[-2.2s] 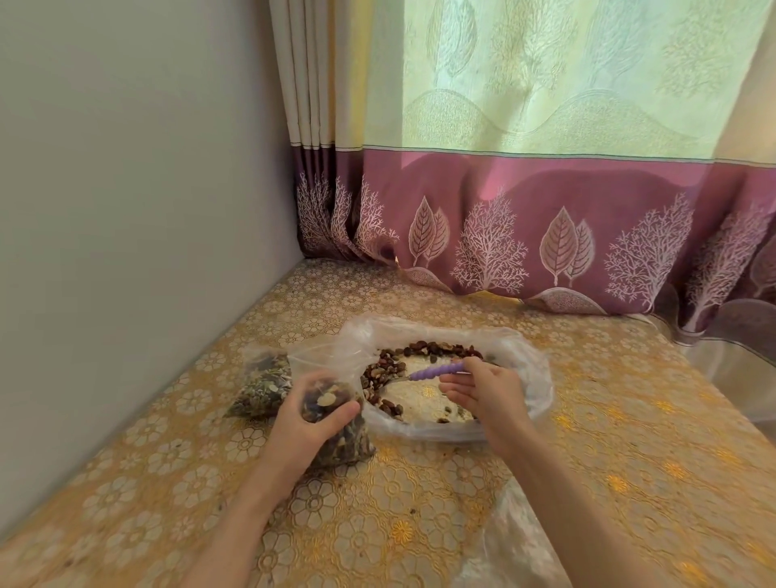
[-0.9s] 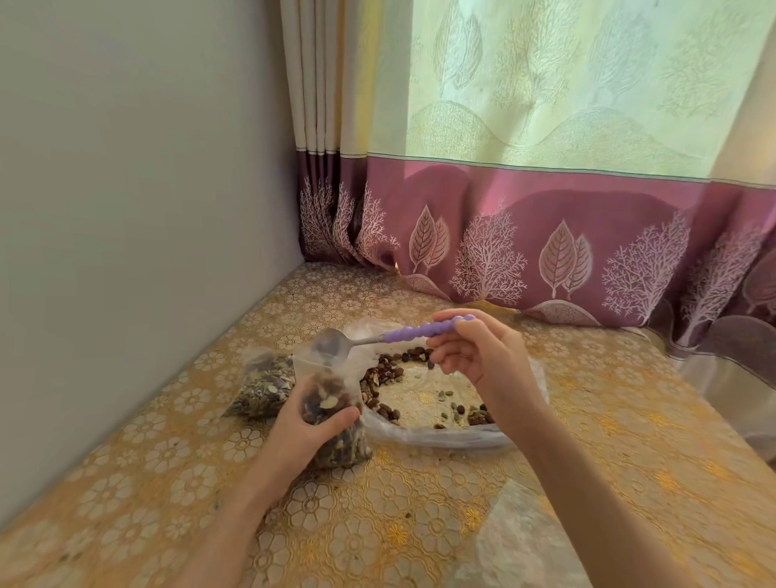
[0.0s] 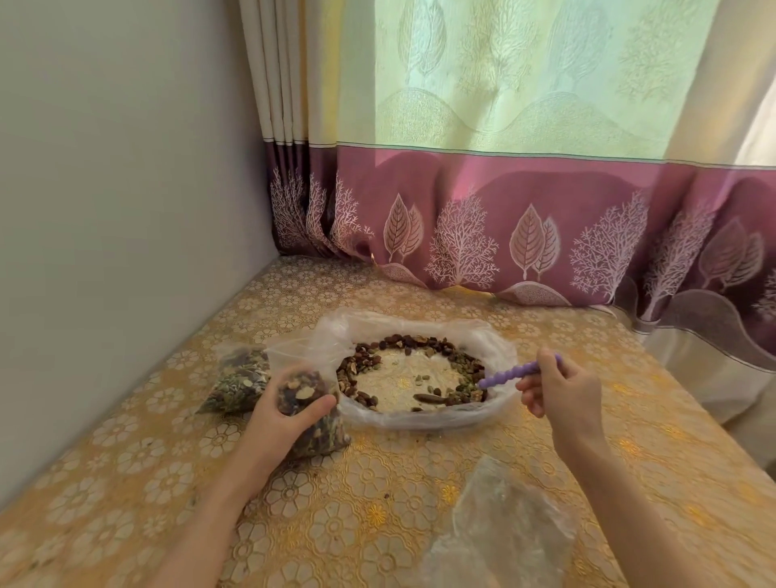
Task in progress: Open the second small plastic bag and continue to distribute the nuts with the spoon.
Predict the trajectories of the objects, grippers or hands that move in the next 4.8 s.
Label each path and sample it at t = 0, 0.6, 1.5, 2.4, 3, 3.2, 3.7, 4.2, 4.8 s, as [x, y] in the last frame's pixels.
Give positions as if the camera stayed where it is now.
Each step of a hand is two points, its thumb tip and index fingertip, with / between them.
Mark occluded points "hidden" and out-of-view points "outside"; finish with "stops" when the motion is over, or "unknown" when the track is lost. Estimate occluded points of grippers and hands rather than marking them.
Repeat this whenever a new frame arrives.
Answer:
metal spoon with purple handle: [485, 383] [517, 389] [492, 363] [380, 334] [497, 389] [511, 394] [520, 387] [505, 377] [494, 371]
small zip bag of nuts: [308, 402] [310, 405] [312, 404] [316, 409] [318, 401] [321, 403] stops
left hand: [339, 401]/[322, 371] [336, 406]/[325, 374] [340, 410]/[329, 374] [346, 409]/[324, 369] [347, 403]/[325, 371] [348, 403]/[325, 370] [348, 404]/[325, 371] [350, 406]/[327, 374] [353, 411]/[329, 369]
right hand: [541, 349]/[520, 372] [574, 369]/[553, 387] [539, 361]/[519, 367] [435, 335]/[418, 325] [555, 364]/[531, 383] [569, 368]/[545, 387] [565, 361]/[556, 376] [545, 377]/[523, 378] [535, 375]/[521, 378]

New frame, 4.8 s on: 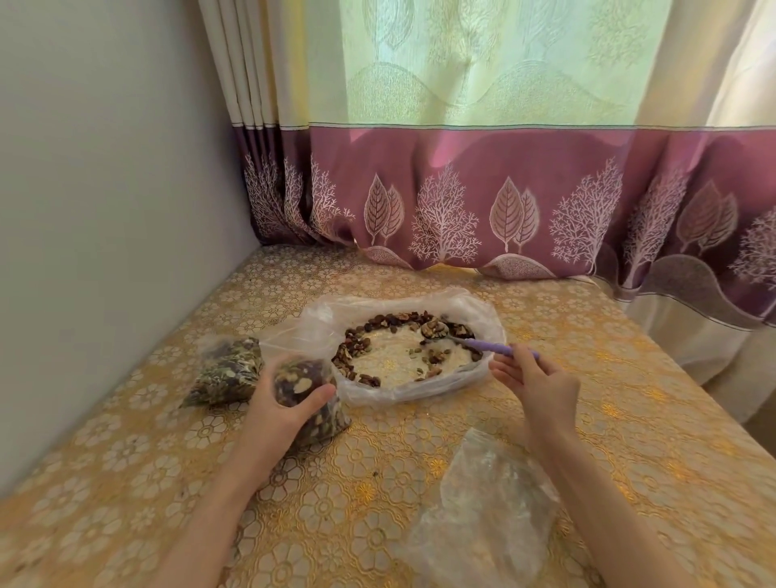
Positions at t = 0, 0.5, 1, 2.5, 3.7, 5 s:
metal spoon with purple handle: [475, 344] [384, 308] [398, 309] [445, 326] [355, 308] [478, 343]
left hand: [335, 392]/[310, 353] [333, 389]/[311, 357] [339, 385]/[315, 356] [334, 386]/[319, 361] [339, 383]/[318, 355] [320, 384]/[309, 353]
right hand: [515, 345]/[501, 350] [445, 294]/[426, 300] [460, 299]/[440, 295] [477, 323]/[460, 325] [412, 295]/[395, 291] [521, 310]/[506, 318]

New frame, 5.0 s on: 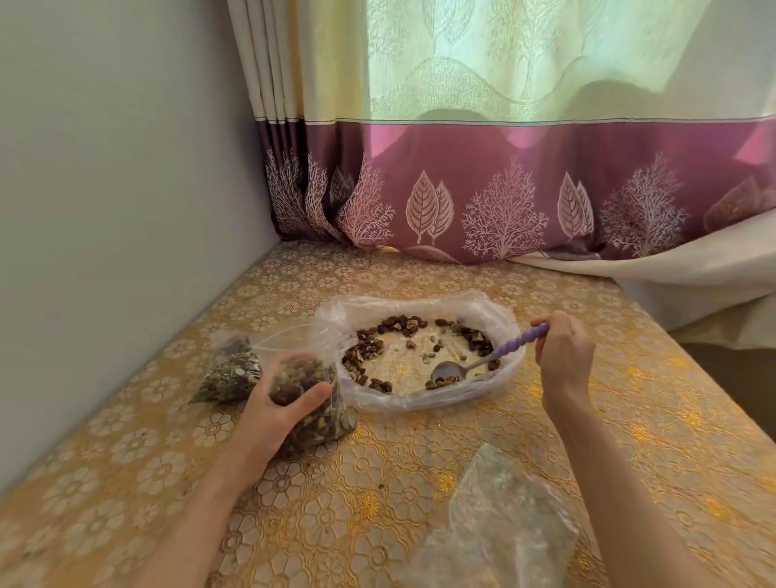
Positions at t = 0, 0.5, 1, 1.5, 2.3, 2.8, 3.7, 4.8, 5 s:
metal spoon with purple handle: [497, 354] [443, 365] [436, 366] [440, 339] [364, 300] [398, 291] [391, 355] [385, 304] [372, 308]
left hand: [328, 390]/[318, 356] [333, 388]/[318, 356] [327, 406]/[319, 352] [326, 402]/[321, 354] [324, 391]/[326, 360] [313, 386]/[321, 359] [303, 371]/[313, 357] [333, 397]/[322, 364] [334, 397]/[320, 364]
right hand: [546, 321]/[529, 329] [492, 336]/[474, 348] [483, 340]/[465, 352] [496, 322]/[479, 328] [423, 261]/[402, 274] [461, 271]/[443, 273] [433, 330]/[419, 343] [447, 281]/[428, 291] [431, 285]/[412, 289]

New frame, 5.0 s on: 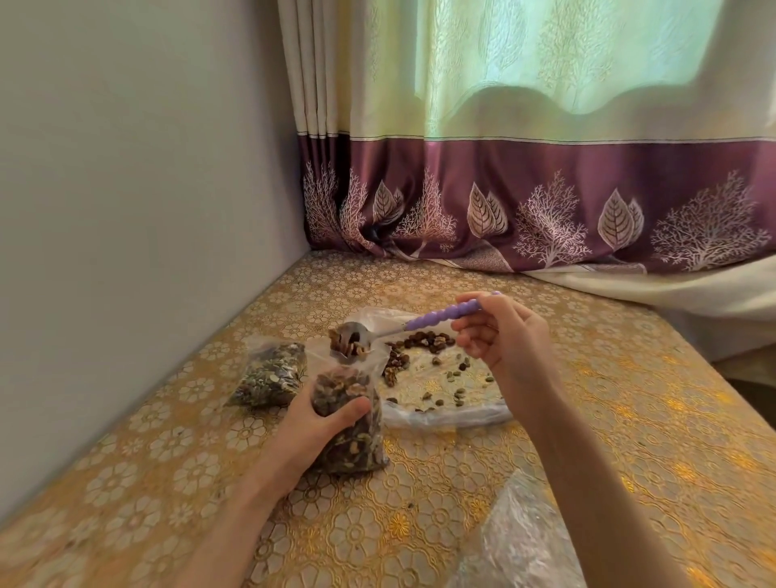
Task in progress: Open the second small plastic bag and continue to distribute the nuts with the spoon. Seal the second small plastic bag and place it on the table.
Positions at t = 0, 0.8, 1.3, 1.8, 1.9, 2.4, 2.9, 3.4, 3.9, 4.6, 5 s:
metal spoon with purple handle: [413, 324] [477, 357] [494, 393] [526, 421] stops
small zip bag of nuts: [347, 412] [367, 424] [373, 403] [388, 431] [385, 433] [392, 434] [363, 440] [382, 434] stops
left hand: [371, 410]/[354, 375] [397, 420]/[380, 374] [398, 420]/[385, 372] [404, 447]/[395, 383] [413, 477]/[402, 406] [403, 427]/[405, 399] [351, 370]/[360, 378] [341, 378]/[348, 373] [339, 379]/[346, 374] [348, 384]/[352, 373] [354, 382]/[359, 379]
right hand: [472, 303]/[453, 306] [521, 350]/[501, 356] [504, 367]/[503, 369] [401, 437]/[394, 403] [397, 454]/[387, 421] [403, 399]/[392, 395] [435, 366]/[418, 358] [412, 378]/[398, 387] [417, 376]/[409, 377] stops

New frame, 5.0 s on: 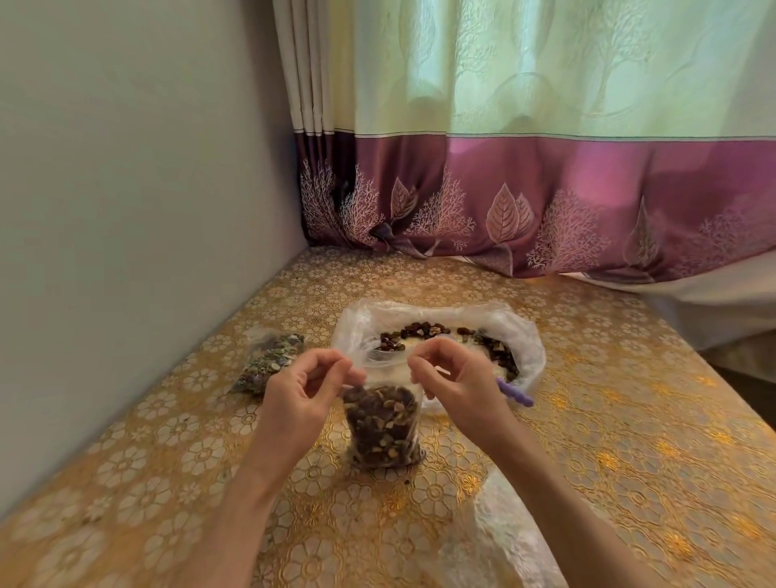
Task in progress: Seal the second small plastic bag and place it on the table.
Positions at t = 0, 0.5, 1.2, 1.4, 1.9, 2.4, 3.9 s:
small zip bag of nuts: [383, 415] [383, 417] [383, 419] [384, 420] [384, 424] [380, 428] [413, 398]
left hand: [352, 367]/[356, 364] [361, 377]/[362, 370] [367, 380]/[367, 370] [367, 380]/[377, 369] [376, 383]/[382, 369] [372, 382]/[381, 372] [410, 418]/[394, 380]
right hand: [409, 362]/[406, 366] [402, 366]/[401, 365] [391, 368]/[390, 369] [386, 372]/[386, 367] [380, 375]/[376, 371] [379, 373]/[378, 375] [455, 348]/[454, 350]

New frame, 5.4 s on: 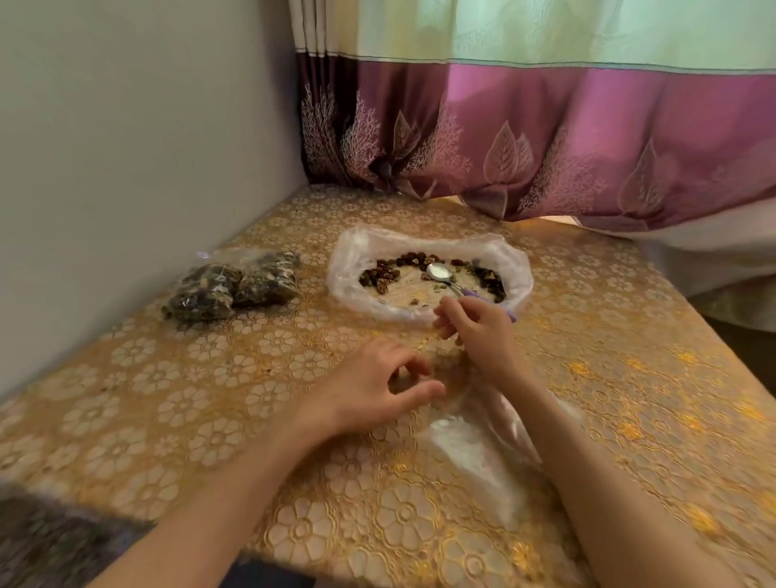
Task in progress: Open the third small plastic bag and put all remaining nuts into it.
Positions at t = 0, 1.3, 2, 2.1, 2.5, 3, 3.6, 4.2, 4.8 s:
empty clear small zip bag: [495, 436] [377, 282] [349, 295] [350, 297] [347, 305] [339, 319] [345, 320] [343, 315] [354, 322]
left hand: [445, 387]/[434, 369] [330, 258]/[329, 261] [414, 300]/[394, 307] [406, 295]/[394, 303] [384, 286]/[385, 293] [401, 302]/[391, 308] [381, 299]/[381, 307] [390, 296]/[381, 304] [396, 297]/[388, 306]
right hand: [444, 297]/[432, 312] [410, 292]/[401, 297] [389, 313]/[402, 324] [383, 316]/[399, 327] [389, 314]/[380, 312] [380, 323]/[391, 329] [377, 320]/[383, 324] [376, 324]/[396, 329] [389, 309]/[394, 326]

